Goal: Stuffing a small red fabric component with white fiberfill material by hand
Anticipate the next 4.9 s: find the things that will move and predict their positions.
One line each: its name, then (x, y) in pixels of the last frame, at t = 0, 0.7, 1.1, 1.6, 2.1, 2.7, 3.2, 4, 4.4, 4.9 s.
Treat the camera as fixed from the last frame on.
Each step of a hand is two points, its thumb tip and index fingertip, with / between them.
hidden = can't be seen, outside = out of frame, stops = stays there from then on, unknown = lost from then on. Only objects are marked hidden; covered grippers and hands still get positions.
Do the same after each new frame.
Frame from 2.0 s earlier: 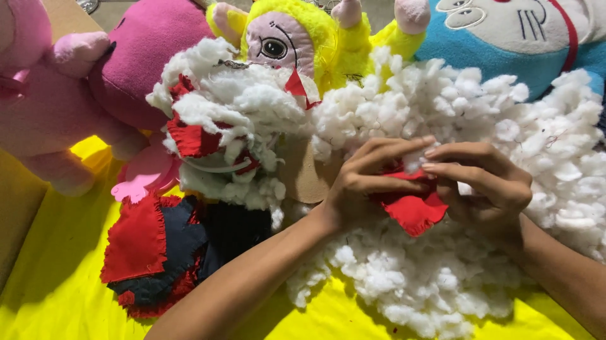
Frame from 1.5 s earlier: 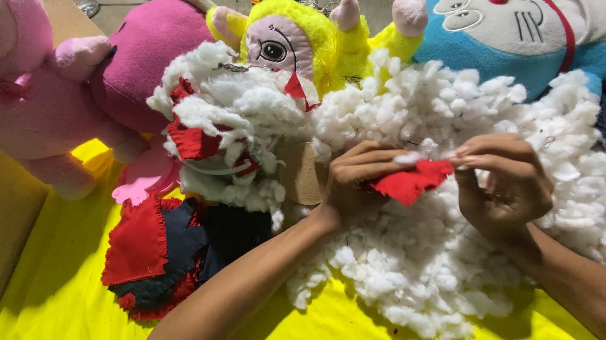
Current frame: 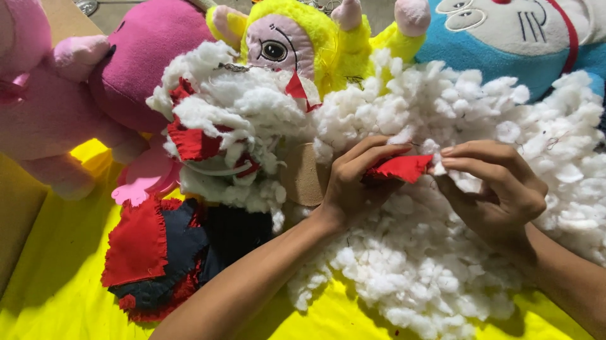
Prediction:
small red fabric pouch: (401, 169) (407, 170) (405, 175) (411, 180) (412, 169) (415, 178) (418, 183) (419, 182) stops
white fiberfill tuft: (436, 162) (410, 141) (411, 148) (411, 152) (408, 145) (412, 150) (419, 152) stops
left hand: (406, 181)/(406, 148) (404, 179)/(412, 151) (404, 185)/(411, 156) (406, 171)/(410, 164) (397, 170)/(409, 155) (404, 175)/(414, 160) (413, 180)/(420, 164) stops
right hand: (432, 171)/(449, 163) (427, 181)/(445, 151) (419, 189)/(431, 155) (410, 200)/(408, 158) (416, 182)/(443, 161) (406, 196)/(409, 184) (406, 202)/(407, 188) (409, 196)/(412, 184) (412, 186)/(424, 179) (453, 177)/(466, 167)

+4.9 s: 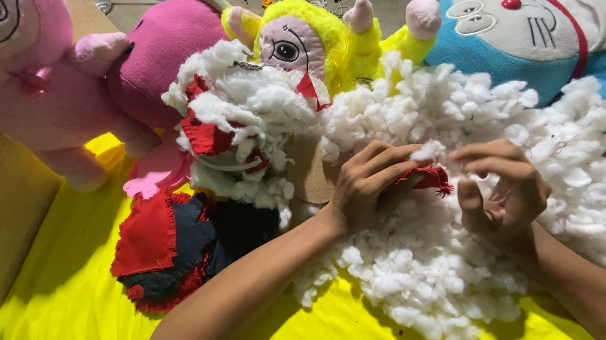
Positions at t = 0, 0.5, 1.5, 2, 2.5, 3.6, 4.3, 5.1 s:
small red fabric pouch: (428, 178) (429, 183) (424, 176) (422, 176) (431, 162) (431, 188) (433, 181) (376, 138)
white fiberfill tuft: (429, 152) (430, 164) hidden hidden hidden hidden hidden hidden
left hand: (418, 177)/(427, 161) (419, 183)/(425, 171) (418, 181)/(431, 160) (422, 185)/(435, 164) (423, 186)/(421, 143) (417, 189)/(422, 165) (419, 189)/(426, 164) (367, 146)/(380, 144)
right hand: (460, 177)/(474, 168) (439, 170)/(440, 161) (424, 198)/(438, 142) (421, 195)/(439, 143) (449, 169)/(486, 132) (427, 189)/(428, 166) (439, 178)/(454, 160) (416, 198)/(413, 169)

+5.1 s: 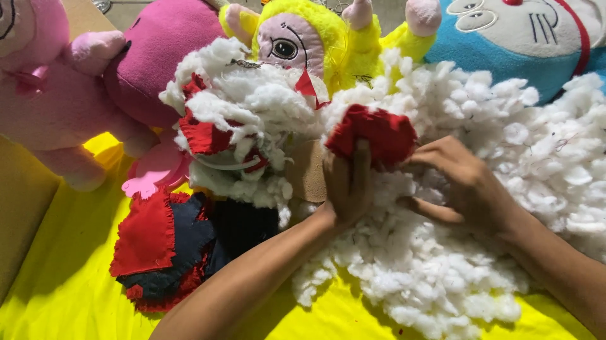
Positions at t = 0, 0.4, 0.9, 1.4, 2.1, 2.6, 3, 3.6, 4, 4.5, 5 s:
small red fabric pouch: (373, 136) (373, 134) (386, 142) (381, 140) (382, 140) (393, 150) (413, 165) (406, 172) (418, 167) (415, 166) (406, 166)
white fiberfill tuft: hidden hidden hidden hidden hidden hidden hidden (439, 168) (472, 177) (456, 167) (430, 168)
left hand: (364, 144)/(377, 142) (394, 155)/(383, 131) (406, 179)/(397, 140) (408, 166)/(401, 143) (396, 152)/(389, 156) (403, 160)/(396, 143) (407, 168)/(401, 146) (411, 175)/(404, 146) (409, 171)/(422, 147) (413, 175)/(426, 150) (411, 168)/(419, 142)
right hand: (414, 196)/(411, 167) (438, 174)/(428, 153) (425, 180)/(426, 155) (425, 175)/(422, 148) (432, 154)/(432, 148) (495, 145)/(508, 135) (487, 150)/(480, 144) (439, 175)/(450, 179) (458, 175)/(493, 180) (447, 169)/(472, 166) (420, 180)/(430, 170)

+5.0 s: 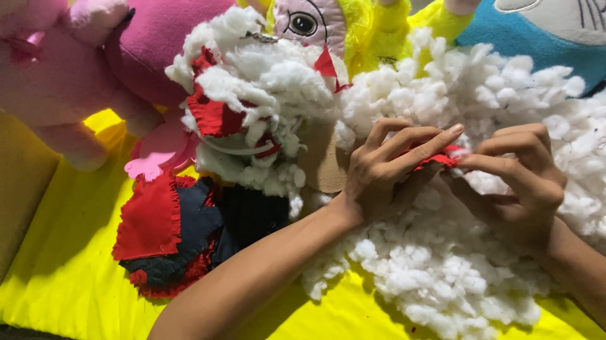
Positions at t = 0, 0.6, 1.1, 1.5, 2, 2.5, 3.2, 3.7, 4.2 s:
small red fabric pouch: (435, 158) (446, 165) (439, 163) (436, 166) (434, 163) (448, 152) (450, 158) (451, 159) (454, 164)
white fiberfill tuft: (460, 161) (479, 166) (465, 159) hidden hidden hidden hidden hidden hidden
left hand: (442, 161)/(455, 133) (448, 173)/(460, 143) (443, 167)/(457, 142) (445, 169)/(456, 138) (444, 172)/(456, 137) (436, 162)/(440, 128) (433, 163)/(439, 136) (439, 165)/(441, 140) (441, 157)/(444, 137)
right hand: (447, 173)/(461, 164) (471, 158)/(481, 164) (461, 171)/(468, 179) (451, 176)/(456, 177) (440, 182)/(445, 167) (455, 169)/(472, 150) (457, 173)/(470, 163) (475, 170)/(480, 161) (447, 193)/(444, 172)

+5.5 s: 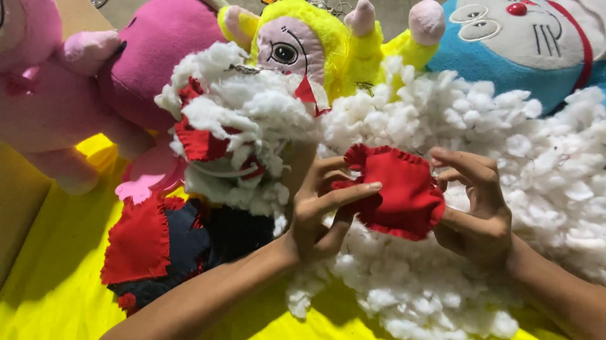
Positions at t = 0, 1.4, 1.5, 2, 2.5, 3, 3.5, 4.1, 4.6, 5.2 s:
small red fabric pouch: (396, 192) (395, 203) (393, 195) (393, 200) (390, 197) (394, 204) (394, 199) (383, 200) (377, 202) (395, 209)
left hand: (353, 205)/(375, 187) (373, 220)/(370, 195) (372, 215)/(371, 184) (377, 227)/(385, 191) (367, 220)/(383, 191) (366, 222)/(391, 199) (375, 214)/(392, 187) (367, 217)/(380, 193) (376, 222)/(382, 198) (375, 214)/(374, 196)
right hand: (426, 204)/(426, 205) (408, 212)/(410, 199) (414, 208)/(415, 191) (419, 218)/(409, 198) (404, 223)/(409, 197) (410, 230)/(398, 203) (411, 225)/(420, 198) (404, 222)/(402, 209) (403, 227)/(402, 213) (423, 214)/(436, 200)

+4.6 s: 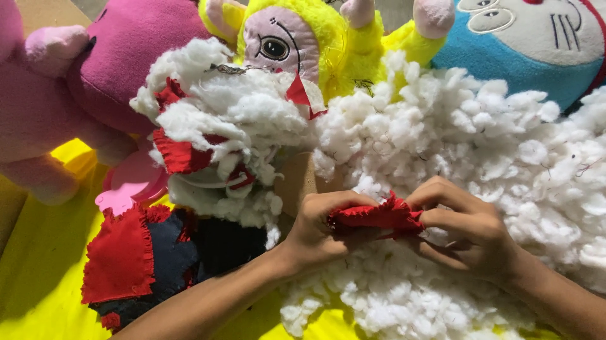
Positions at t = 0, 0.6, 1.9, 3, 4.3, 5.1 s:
small red fabric pouch: (379, 217) (398, 226) (363, 201) (385, 229) stops
white fiberfill tuft: hidden hidden hidden (449, 237) (420, 212) (422, 224)
left hand: (378, 240)/(384, 215) (376, 232)/(376, 215) (357, 208)/(337, 172) (380, 240)/(372, 215) stops
right hand: (407, 244)/(406, 229) (428, 231)/(443, 217) (437, 175)/(441, 151) (452, 253)/(477, 254) (414, 233)/(429, 209) (418, 241)/(431, 223)

